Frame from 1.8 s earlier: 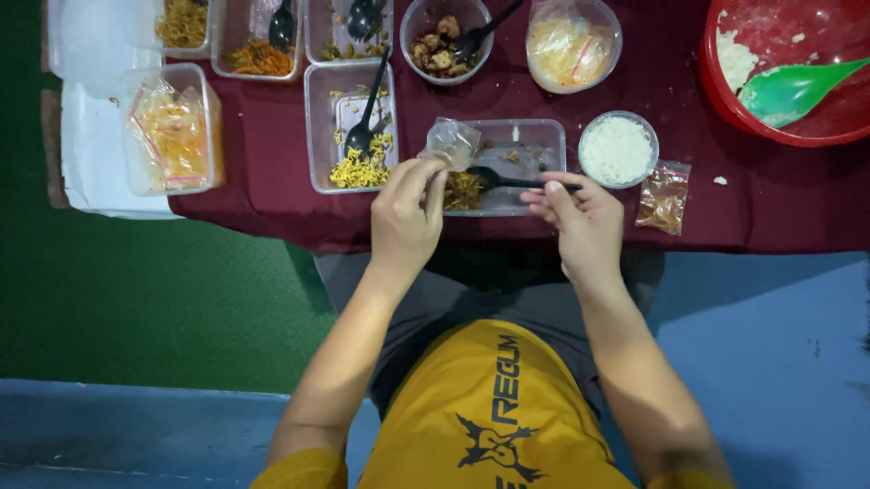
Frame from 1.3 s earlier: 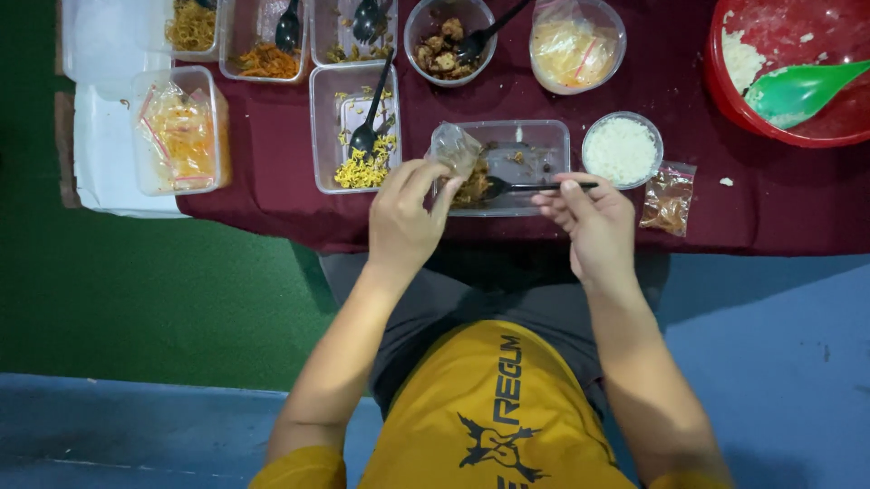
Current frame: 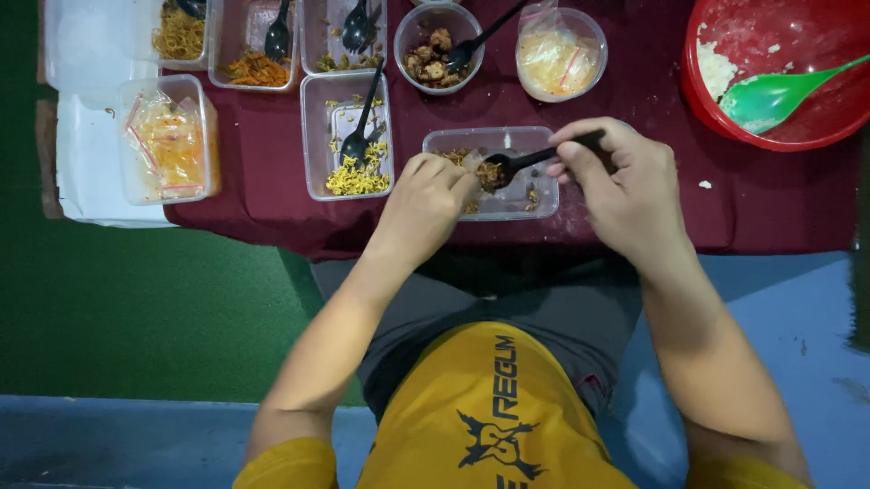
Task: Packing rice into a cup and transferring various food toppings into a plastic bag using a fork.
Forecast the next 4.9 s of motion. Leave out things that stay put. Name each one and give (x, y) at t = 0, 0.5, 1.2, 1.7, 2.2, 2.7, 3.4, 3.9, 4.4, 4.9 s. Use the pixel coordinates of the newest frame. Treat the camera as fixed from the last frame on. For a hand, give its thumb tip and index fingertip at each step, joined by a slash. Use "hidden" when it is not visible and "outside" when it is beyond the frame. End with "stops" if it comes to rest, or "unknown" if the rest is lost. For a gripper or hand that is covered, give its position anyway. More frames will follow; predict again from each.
small clear zip bag: (472, 177) (477, 180) (481, 176) (492, 182) (510, 186) (498, 176) (503, 177) (492, 174) (498, 174) (490, 168)
black plastic fork: (536, 158) (518, 159) (528, 150) (525, 163) (527, 164) (541, 162) (535, 171) (532, 167) (532, 186) (567, 162)
left hand: (471, 183)/(467, 186) (480, 184)/(474, 191) (486, 188)/(477, 178) (509, 194)/(488, 162) (532, 198)/(514, 162) (502, 196)/(510, 157) (494, 187)/(492, 183) (482, 185)/(481, 185) (487, 178)/(490, 183) (482, 182)/(469, 182)
right hand: (565, 142)/(551, 141) (534, 151)/(519, 139) (552, 137)/(539, 132) (546, 151)/(533, 147) (545, 150)/(532, 144) (562, 149)/(547, 143) (557, 153)/(543, 149) (552, 157)/(536, 150) (524, 190)/(518, 179) (598, 171)/(590, 167)

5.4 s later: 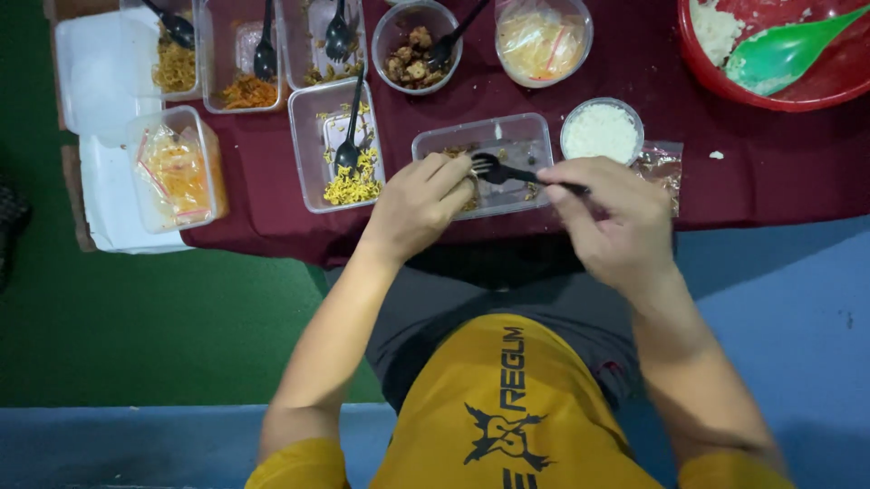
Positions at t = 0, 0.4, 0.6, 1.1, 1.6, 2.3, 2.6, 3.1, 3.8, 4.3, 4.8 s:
small clear zip bag: (469, 173) (469, 171) (459, 167) (436, 188) (435, 189) (456, 171) (463, 175) (465, 178) (475, 182) (466, 172) (454, 173)
black plastic fork: (525, 175) (560, 156) (520, 164) (510, 186) (506, 175) (545, 158) (524, 165) (520, 176) (501, 185) (524, 166) (519, 164)
left hand: (472, 178)/(464, 188) (465, 168)/(461, 167) (455, 170)/(454, 164) (417, 177)/(420, 174) (426, 185)/(427, 183) (458, 178)/(461, 182) (460, 181)/(460, 182) (458, 180)/(458, 187) (478, 192)/(477, 192) (475, 196)/(473, 196) (447, 181)/(447, 179)
right hand: (542, 177)/(539, 178) (581, 155)/(569, 155) (544, 172)/(537, 166) (536, 183)/(523, 177) (540, 174)/(528, 165) (590, 165)/(583, 157) (554, 170)/(547, 165) (551, 174)/(542, 174) (507, 186)/(499, 182) (555, 158)/(543, 160) (543, 174)/(533, 171)

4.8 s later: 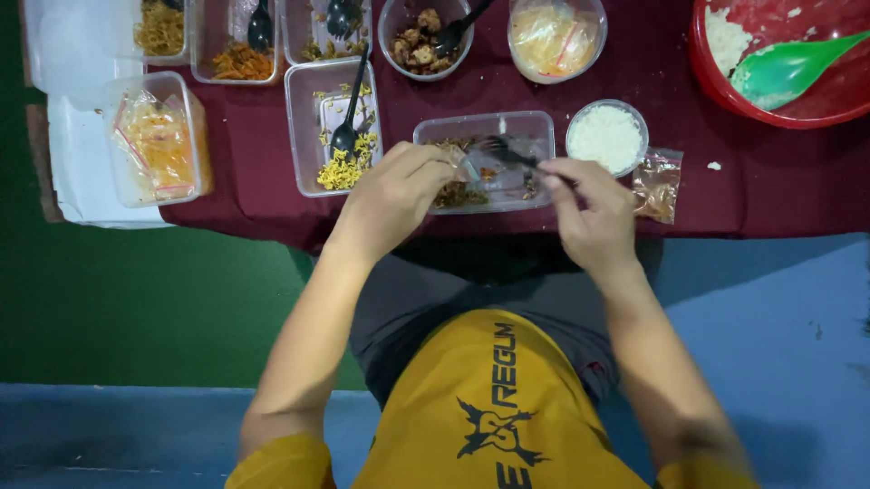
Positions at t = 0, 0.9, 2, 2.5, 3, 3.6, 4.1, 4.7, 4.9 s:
small clear zip bag: (461, 166) (433, 166) (466, 169) (475, 166) (434, 162) (426, 167) (420, 161) (439, 170) (446, 175)
black plastic fork: (527, 162) (512, 183) (521, 165) (530, 154) (504, 175) (496, 183) (528, 178) (512, 161) (497, 163)
left hand: (453, 174)/(452, 172) (428, 177)/(432, 176) (470, 176)/(472, 178) (475, 187)/(472, 187) (425, 167)/(431, 165) (427, 173)/(427, 172) (420, 162)/(417, 166) (445, 178)/(442, 179) (453, 184)/(451, 181)
right hand: (551, 173)/(541, 169) (546, 175)/(535, 170) (541, 158)/(528, 151) (556, 145)/(542, 141) (531, 180)/(521, 176) (524, 180)/(512, 174) (575, 175)/(564, 167) (543, 153)/(532, 151) (520, 153)/(506, 151)

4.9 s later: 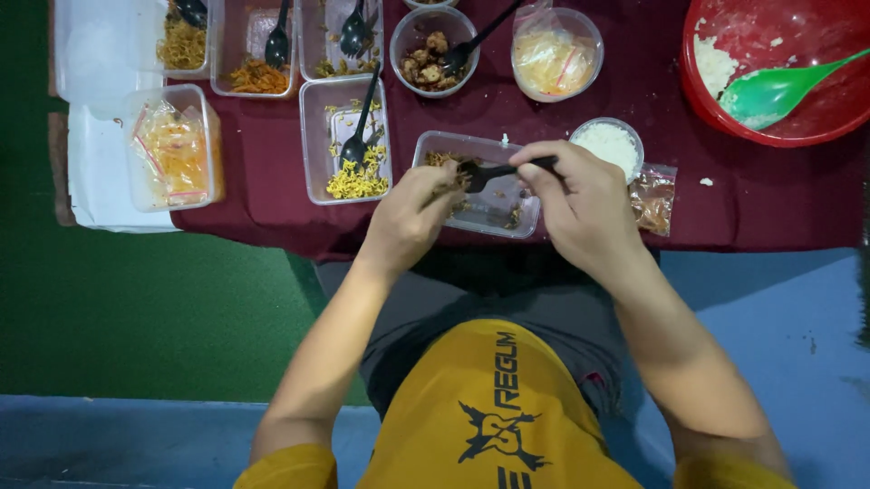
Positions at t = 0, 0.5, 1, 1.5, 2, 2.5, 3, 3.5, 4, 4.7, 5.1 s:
small clear zip bag: (453, 182) (466, 179) (451, 188) (468, 183) (491, 206) (520, 200) (531, 210) (534, 216) (508, 208) (498, 229) (504, 245)
black plastic fork: (503, 170) (512, 162) (522, 205) (532, 202) (514, 205) (501, 207) (510, 205) (362, 138) (282, 136) (281, 125) (281, 125)
clear rectangular container of brown shredded topping: (476, 185) (476, 185) (476, 185) (476, 185) (476, 185) (478, 183) (485, 192) (320, 146) (259, 160) stops
left hand: (460, 191)/(458, 188) (470, 197)/(462, 197) (463, 188)/(452, 182) (477, 175)/(475, 173) (486, 206)/(487, 201) (431, 162)/(425, 122) (428, 159)/(433, 159) (242, 185)/(252, 182) (216, 215)/(222, 211) (493, 234)/(486, 205) (499, 228)/(505, 225)
right hand: (525, 160)/(512, 158) (531, 149)/(518, 145) (548, 208)/(548, 194) (493, 198)/(504, 168) (497, 198)/(498, 188) (534, 199)/(536, 193) (547, 206)/(551, 199) (554, 210)/(563, 204) (522, 201)/(529, 194) (508, 222)/(513, 211) (511, 235)/(516, 229)

